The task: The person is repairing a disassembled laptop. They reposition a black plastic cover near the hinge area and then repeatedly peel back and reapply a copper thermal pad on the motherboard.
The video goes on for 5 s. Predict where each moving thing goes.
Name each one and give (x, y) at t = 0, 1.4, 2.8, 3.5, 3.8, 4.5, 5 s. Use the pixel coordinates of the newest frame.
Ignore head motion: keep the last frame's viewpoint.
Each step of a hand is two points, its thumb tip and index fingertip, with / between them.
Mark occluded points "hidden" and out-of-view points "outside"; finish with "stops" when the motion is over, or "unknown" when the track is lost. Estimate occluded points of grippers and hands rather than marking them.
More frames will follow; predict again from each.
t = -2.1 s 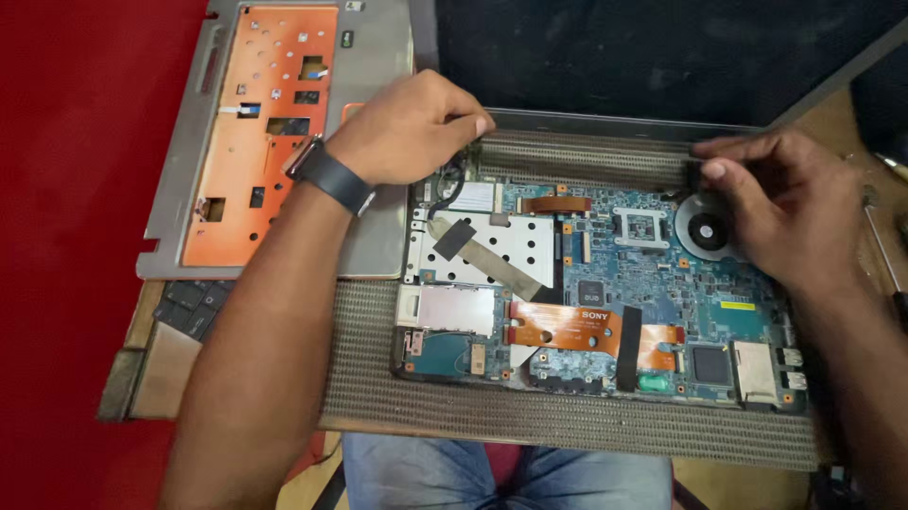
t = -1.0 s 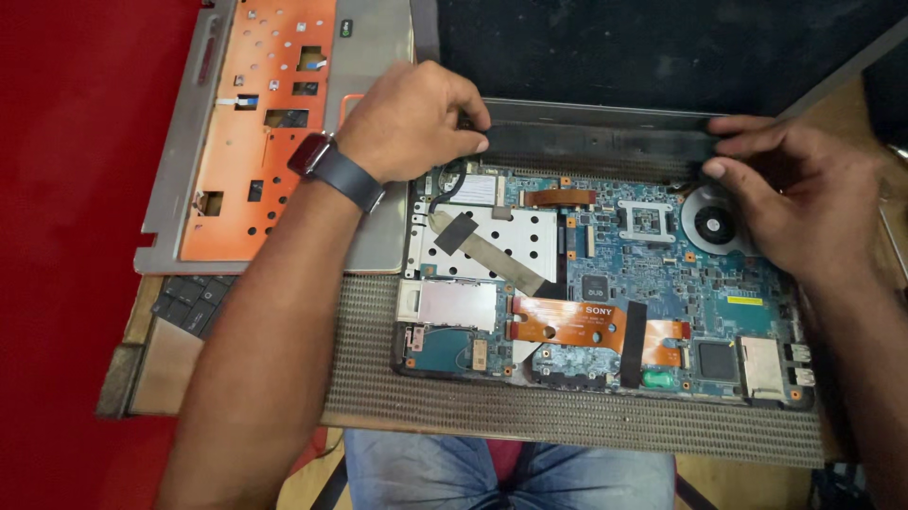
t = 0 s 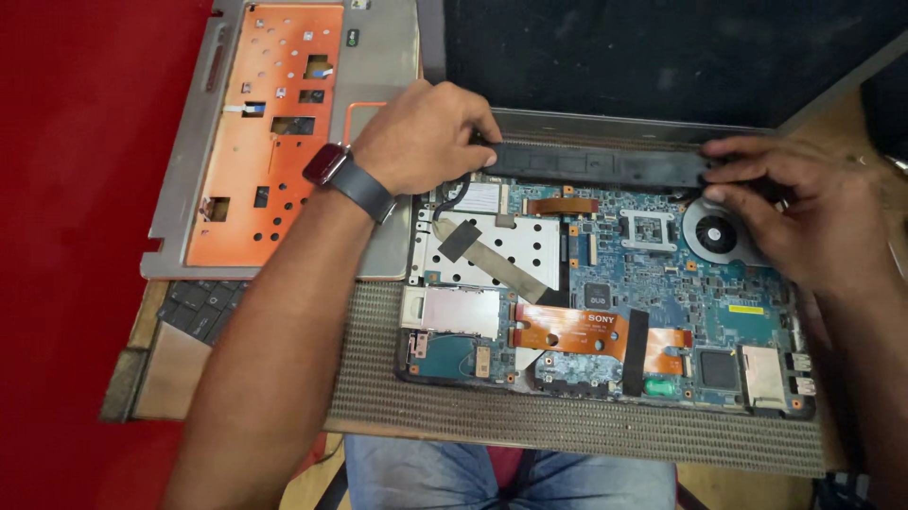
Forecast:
long black plastic hinge cover: (599, 166) (631, 137) (762, 130) (638, 163) (599, 161) (591, 158) (590, 157)
left hand: (490, 154)/(493, 145) (530, 126)/(512, 130) (563, 156)/(570, 100) (497, 91)/(532, 93) (486, 129)/(508, 140) (476, 126)/(501, 140) (469, 126)/(490, 131)
right hand: (705, 197)/(714, 178) (744, 157)/(746, 153) (808, 188)/(822, 80) (597, 201)/(583, 126) (555, 189)/(561, 157) (556, 177)/(550, 154) (566, 173)/(555, 161)

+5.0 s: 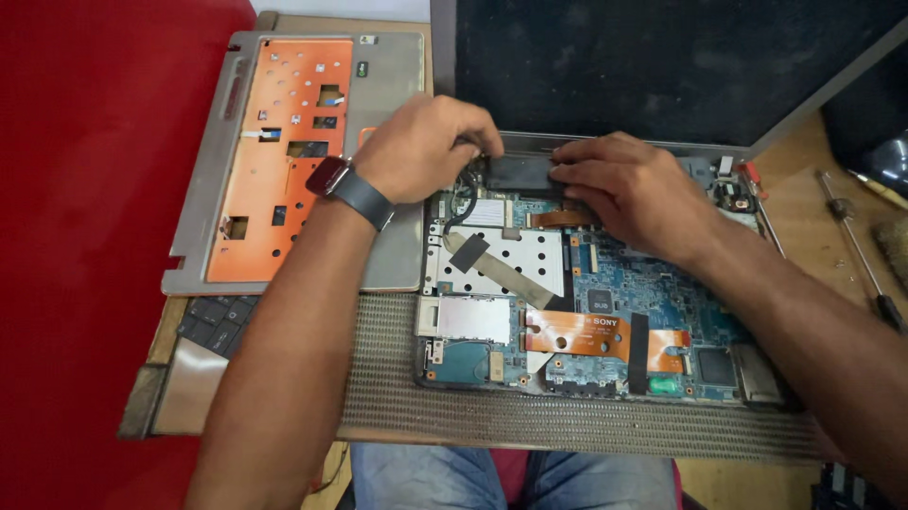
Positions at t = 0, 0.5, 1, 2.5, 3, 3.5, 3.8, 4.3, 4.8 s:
left hand: (477, 149)/(497, 152) (463, 139)/(494, 151) (464, 146)/(491, 157) (518, 188)/(511, 180) (515, 184)/(537, 171) (524, 182)/(532, 184) (520, 181)/(517, 191) (526, 194)/(530, 173) (531, 187)/(523, 187)
right hand: (569, 190)/(558, 179) (569, 185)/(553, 171) (556, 198)/(544, 177) (733, 171)/(729, 164) (738, 191)/(700, 174) (764, 192)/(705, 180) (767, 191)/(705, 177) (769, 195)/(704, 180) (773, 199)/(710, 177)

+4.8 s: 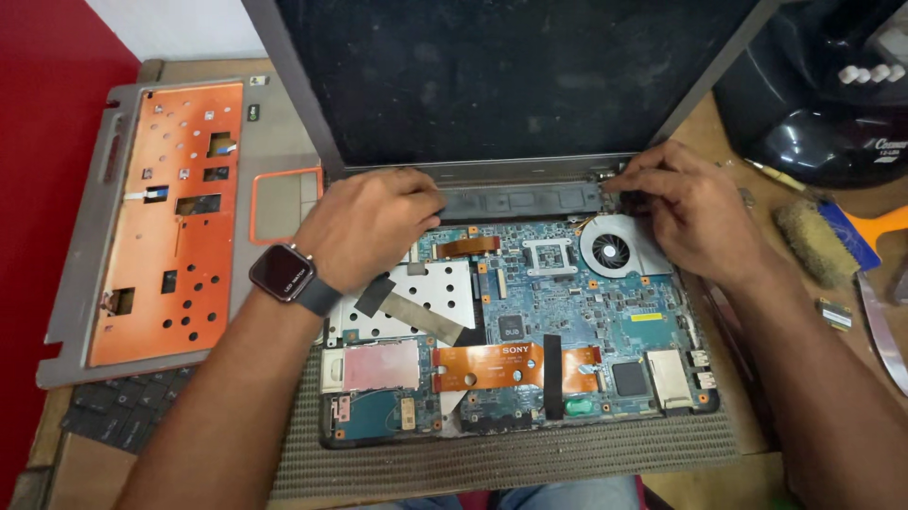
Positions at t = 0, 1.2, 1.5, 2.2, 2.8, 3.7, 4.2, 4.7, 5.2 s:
left hand: (433, 217)/(426, 217) (407, 210)/(429, 211) (403, 211)/(434, 212) (433, 221)/(423, 217) (432, 211)/(436, 209) (405, 205)/(415, 198) (402, 204)/(405, 208) (410, 212)/(398, 215) (366, 189)/(398, 202)
right hand: (670, 201)/(608, 185) (658, 197)/(608, 183) (655, 196)/(604, 186) (639, 202)/(603, 191) (609, 212)/(605, 192) (604, 211)/(605, 193) (599, 209)/(604, 190) (599, 211)/(604, 193) (608, 207)/(606, 192)

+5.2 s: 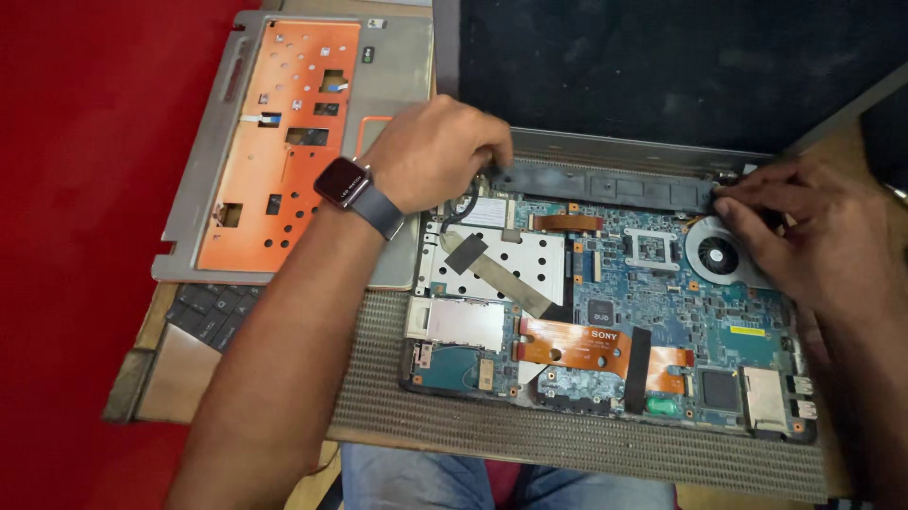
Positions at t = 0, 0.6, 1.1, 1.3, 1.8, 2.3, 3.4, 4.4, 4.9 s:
long black plastic hinge cover: (603, 186) (605, 184) (606, 183) (607, 184) (605, 183) (606, 182) (626, 189) (621, 179) (607, 181)
left hand: (474, 146)/(501, 165) (470, 168)/(467, 181) (496, 173)/(479, 177) (502, 178)/(507, 152) (499, 175)/(503, 160) (516, 179)/(506, 159) (628, 165)/(648, 177) (634, 179)/(631, 178) (639, 169)/(619, 184)
right hand: (723, 207)/(724, 191) (746, 190)/(733, 185) (723, 207)/(723, 191) (723, 202)/(721, 188) (726, 200)/(721, 183) (724, 199)/(728, 186) (727, 195)/(722, 184) (734, 194)/(732, 183) (734, 198)/(724, 185)

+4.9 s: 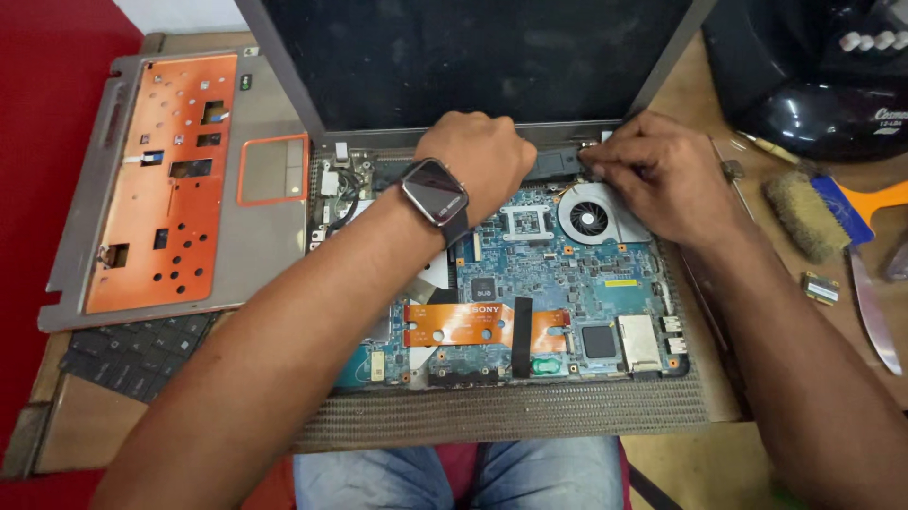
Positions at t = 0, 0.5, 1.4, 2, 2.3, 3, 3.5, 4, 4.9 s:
long black plastic hinge cover: (482, 169) (500, 147) (544, 125) (463, 156) (455, 161) (450, 166) (451, 169) (457, 171) (459, 174)
left hand: (508, 153)/(495, 170) (501, 146)/(528, 131) (492, 127)/(462, 66) (323, 143)/(351, 147) (312, 151)/(345, 152) (329, 176)/(371, 176) (323, 191)/(375, 191) (349, 176)/(363, 187) (363, 182)/(379, 173)
right hand: (596, 166)/(584, 155) (607, 141)/(595, 126) (588, 180)/(571, 106) (497, 174)/(475, 152) (488, 172)/(468, 153) (491, 182)/(458, 164) (505, 186)/(490, 151) (621, 158)/(593, 153) (594, 169)/(550, 141)

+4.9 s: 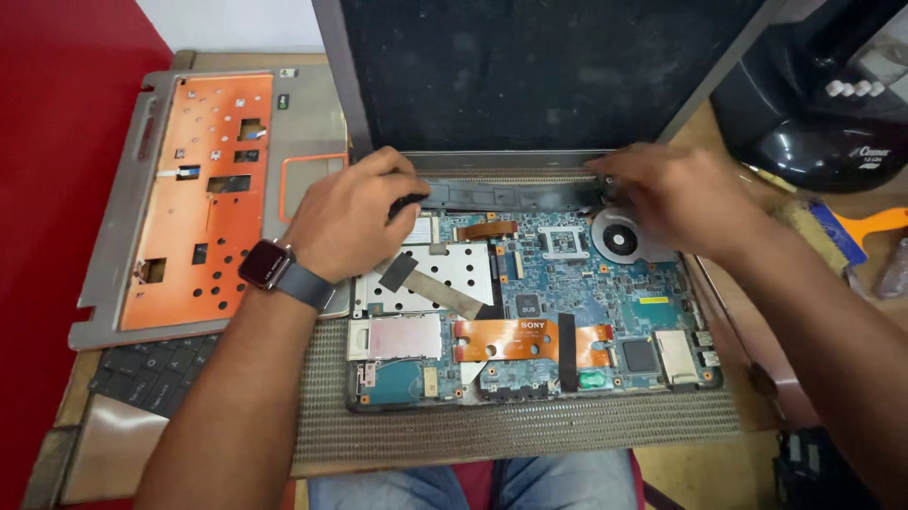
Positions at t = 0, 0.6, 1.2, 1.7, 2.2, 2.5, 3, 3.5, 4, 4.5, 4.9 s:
left hand: (414, 202)/(425, 193) (422, 204)/(423, 193) (425, 200)/(426, 189) (423, 203)/(431, 185) (484, 179)/(486, 178) (540, 182)/(548, 190) (557, 183)/(552, 196) (580, 186)/(575, 190) (586, 175)/(583, 178) (607, 172)/(593, 173) (583, 188)/(577, 182)
right hand: (630, 194)/(589, 167) (604, 172)/(586, 168) (517, 196)/(513, 182) (519, 196)/(512, 176) (663, 166)/(654, 162) (636, 185)/(627, 175) (631, 198)/(615, 186) (627, 199)/(618, 187) (657, 156)/(665, 110) (651, 167)/(666, 115) (649, 167)/(668, 112)

